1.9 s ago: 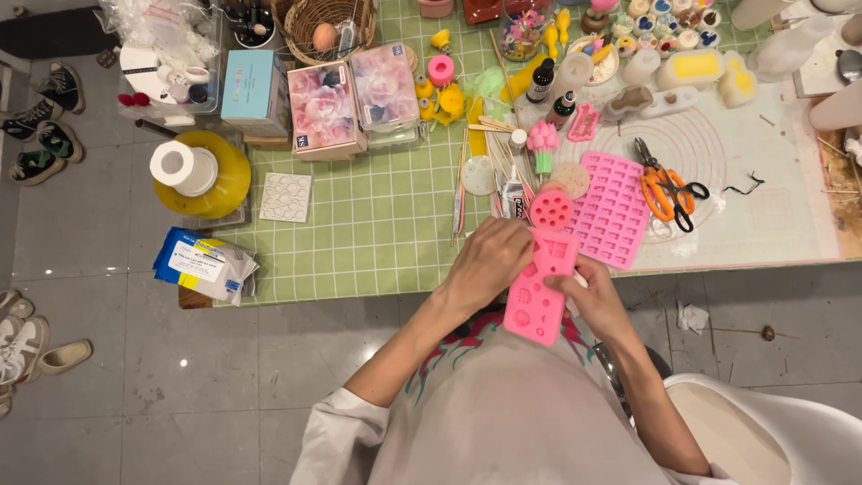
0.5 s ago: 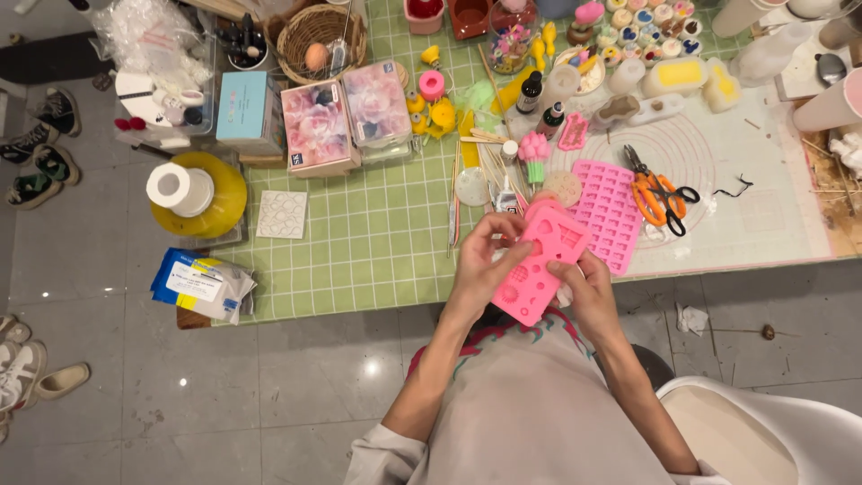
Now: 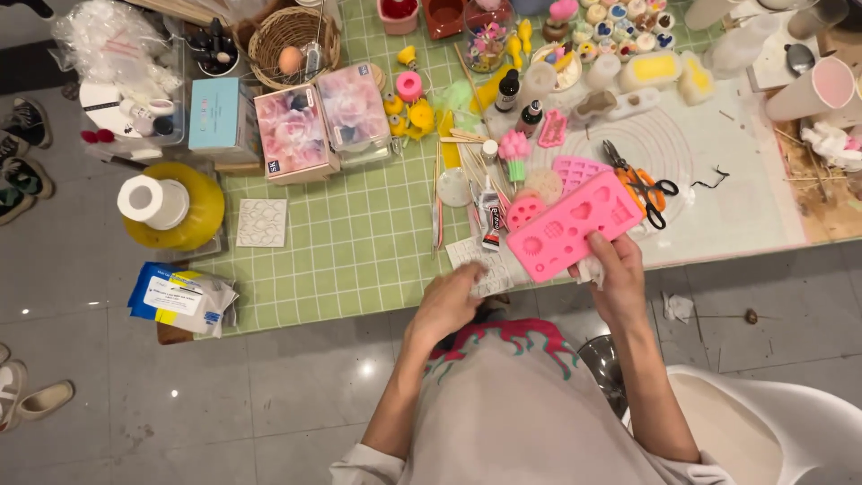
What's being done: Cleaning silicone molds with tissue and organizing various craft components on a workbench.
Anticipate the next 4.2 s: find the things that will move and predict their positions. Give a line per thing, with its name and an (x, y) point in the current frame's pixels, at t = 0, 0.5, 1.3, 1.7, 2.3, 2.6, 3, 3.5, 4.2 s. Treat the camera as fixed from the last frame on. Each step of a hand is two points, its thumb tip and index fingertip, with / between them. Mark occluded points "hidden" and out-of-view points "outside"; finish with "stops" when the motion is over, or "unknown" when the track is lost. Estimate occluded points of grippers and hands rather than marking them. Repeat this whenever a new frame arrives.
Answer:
small pink rectangular silicone mold: (574, 225) (604, 228) (561, 239) (528, 219) (517, 223) (505, 221) (504, 228) (518, 255) (261, 256)
crumpled white tissue: (590, 271) (606, 278) (626, 243) (542, 272) (619, 258) (600, 254) (586, 236) (540, 245) (614, 275)
left hand: (481, 285)/(479, 271) (487, 224)/(482, 217) (559, 241)/(557, 226) (525, 228)/(511, 221) (512, 228)/(498, 221) (510, 233)/(494, 220) (510, 252)/(496, 223) (516, 268)/(513, 241) (267, 254)/(249, 247)
right hand: (597, 234)/(583, 230) (620, 241)/(613, 233) (612, 245)/(627, 190) (531, 281)/(540, 261) (612, 248)/(618, 247) (583, 245)/(588, 242) (578, 230)/(582, 228) (532, 245)/(536, 231) (614, 261)/(606, 255)

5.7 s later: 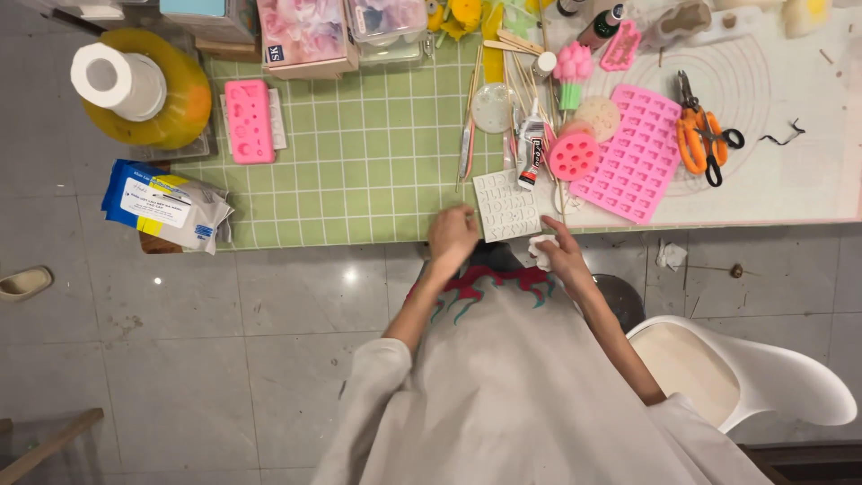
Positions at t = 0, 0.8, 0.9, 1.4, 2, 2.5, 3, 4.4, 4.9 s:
crumpled white tissue: (541, 251) (570, 232) (607, 206) (591, 171) (670, 214) (656, 218) (604, 208) (638, 201) (598, 238)
white alphabet silicone mold: (506, 205) (495, 184) (480, 161) (549, 158) (631, 166) (626, 171) (558, 168) (552, 183) (566, 190)
left hand: (472, 218)/(473, 213) (490, 205)/(488, 196) (485, 192)/(486, 185) (549, 173)/(548, 174) (631, 201)/(640, 147) (564, 171)/(558, 150) (526, 156)/(574, 150) (517, 164)/(549, 157) (523, 168)/(565, 161)
right hand: (541, 244)/(545, 217) (572, 239)/(579, 212) (595, 210)/(616, 186) (579, 176)/(584, 157) (657, 183)/(640, 171) (640, 188)/(626, 187) (596, 211)/(619, 182) (625, 190)/(633, 183) (566, 226)/(572, 212)

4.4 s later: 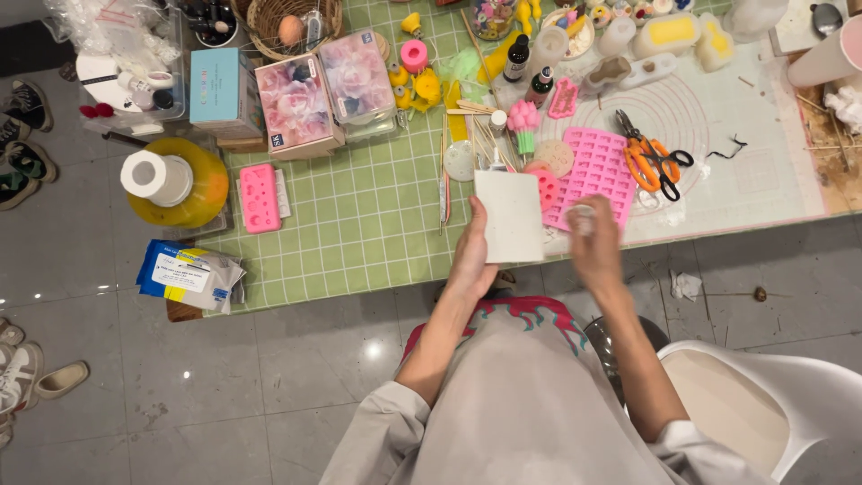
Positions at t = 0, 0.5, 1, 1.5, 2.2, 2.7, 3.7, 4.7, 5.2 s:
crumpled white tissue: (582, 220) (545, 249) (568, 257) (552, 270) (606, 275) (605, 245) (642, 253) (672, 172) hidden
white alphabet silicone mold: (509, 216) (519, 217) (505, 226) (495, 233) (328, 195) (306, 190) stops
pink gummy bear grid mold: (595, 178) (595, 178) (595, 178) (595, 178) (595, 178) (595, 178) (606, 153) (610, 119) (630, 152)
left hand: (471, 200)/(503, 195) (476, 202)/(514, 195) (523, 204)/(529, 214) (472, 235)/(475, 235) (318, 202)/(311, 195) (327, 203)/(305, 182) (613, 146)/(599, 109) (608, 91)/(621, 74) (652, 123)/(643, 90)
right hand: (569, 212)/(574, 206) (518, 243)/(519, 230) (584, 205)/(551, 218) (547, 218)/(531, 231) (603, 242)/(590, 240) (602, 224)/(625, 221) (643, 207)/(633, 221) (669, 172)/(668, 146) (676, 150)/(615, 132)

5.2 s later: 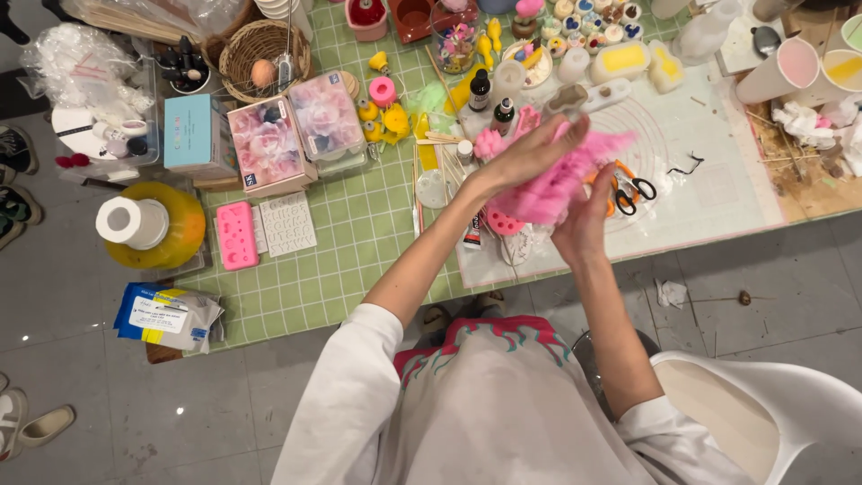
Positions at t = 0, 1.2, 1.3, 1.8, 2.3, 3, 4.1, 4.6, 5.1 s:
crumpled white tissue: hidden hidden hidden hidden (278, 302) hidden hidden hidden (361, 266)
pink gummy bear grid mold: (572, 172) (568, 201) (604, 197) (452, 229) (346, 271) (273, 259) stops
pink heart-pattern silicone mold: (536, 193) (509, 178) (486, 160) (335, 251) (222, 367) (305, 273) (333, 287) (294, 295) (285, 290)
left hand: (585, 146)/(578, 115) (500, 145)/(509, 130) (465, 124)/(471, 104) (297, 236)/(296, 219) (165, 374)/(158, 361) (266, 289)/(266, 283) (293, 294)/(277, 291) (241, 306)/(228, 293) (299, 252)/(291, 239)
right hand: (613, 169)/(560, 154) (580, 209)/(573, 209) (597, 205)/(592, 191) (443, 243)/(438, 224) (302, 297)/(315, 271) (316, 256)/(315, 260) (366, 285)/(369, 280) (334, 282)/(338, 270) (355, 250)/(345, 237)

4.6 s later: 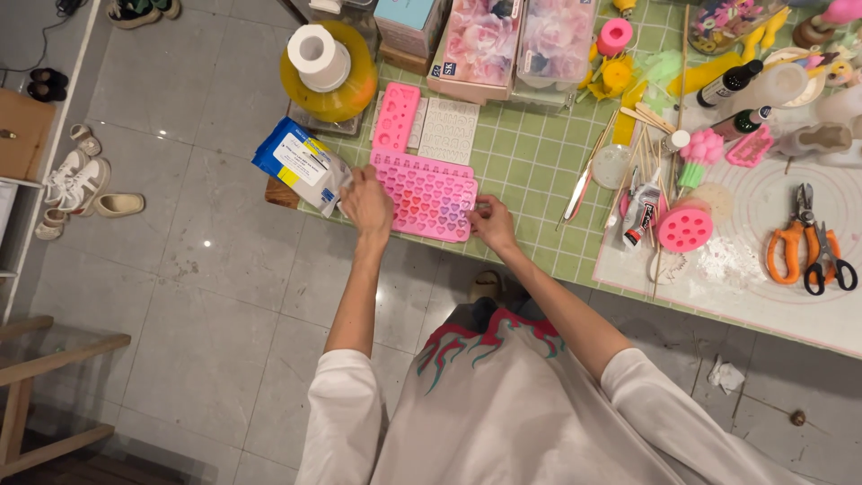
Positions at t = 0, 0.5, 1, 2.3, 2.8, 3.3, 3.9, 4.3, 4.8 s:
crumpled white tissue: hidden (506, 212) (476, 162) (499, 171) (625, 228) (776, 296) (801, 220) (789, 240) (806, 263)
round translucent silicone mold: (613, 166) (613, 166) (613, 166) (613, 166) (613, 166) (619, 155) (753, 206) (762, 237) (790, 228)
left hand: (378, 191)/(372, 172) (459, 167)/(460, 151) (438, 159)/(438, 152) (361, 237)/(354, 232) (539, 206)/(557, 208) (609, 173)/(610, 145) (727, 201)/(713, 189) (749, 223)/(737, 214) (772, 203)/(760, 208)
right hand: (466, 212)/(471, 201) (509, 193)/(503, 174) (460, 168)/(465, 164) (486, 161)/(482, 148) (558, 208)/(561, 188) (772, 296)/(791, 275) (788, 222)/(796, 202) (783, 240)/(797, 228) (827, 235)/(800, 231)

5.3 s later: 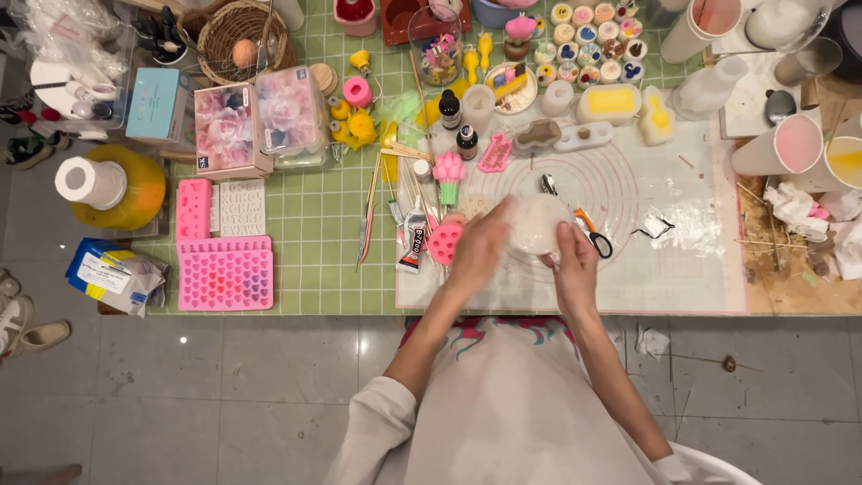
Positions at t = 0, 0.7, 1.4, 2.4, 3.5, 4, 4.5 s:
crumpled white tissue: (555, 256) (563, 257) (567, 225) (546, 235) hidden hidden hidden
round translucent silicone mold: (539, 224) (550, 220) (490, 189) (513, 203) (531, 246) (556, 240) (550, 247)
left hand: (504, 230)/(510, 214) (537, 237)/(537, 240) (475, 195)/(475, 192) (481, 196)/(495, 198) (510, 202)/(516, 219) (494, 204)/(509, 220) (474, 197)/(483, 225)
right hand: (566, 225)/(547, 223) (576, 224)/(557, 220) (570, 222)/(567, 212) (553, 200)/(534, 195) (535, 251)/(533, 241) (563, 242)/(557, 230) (559, 248)/(553, 235)

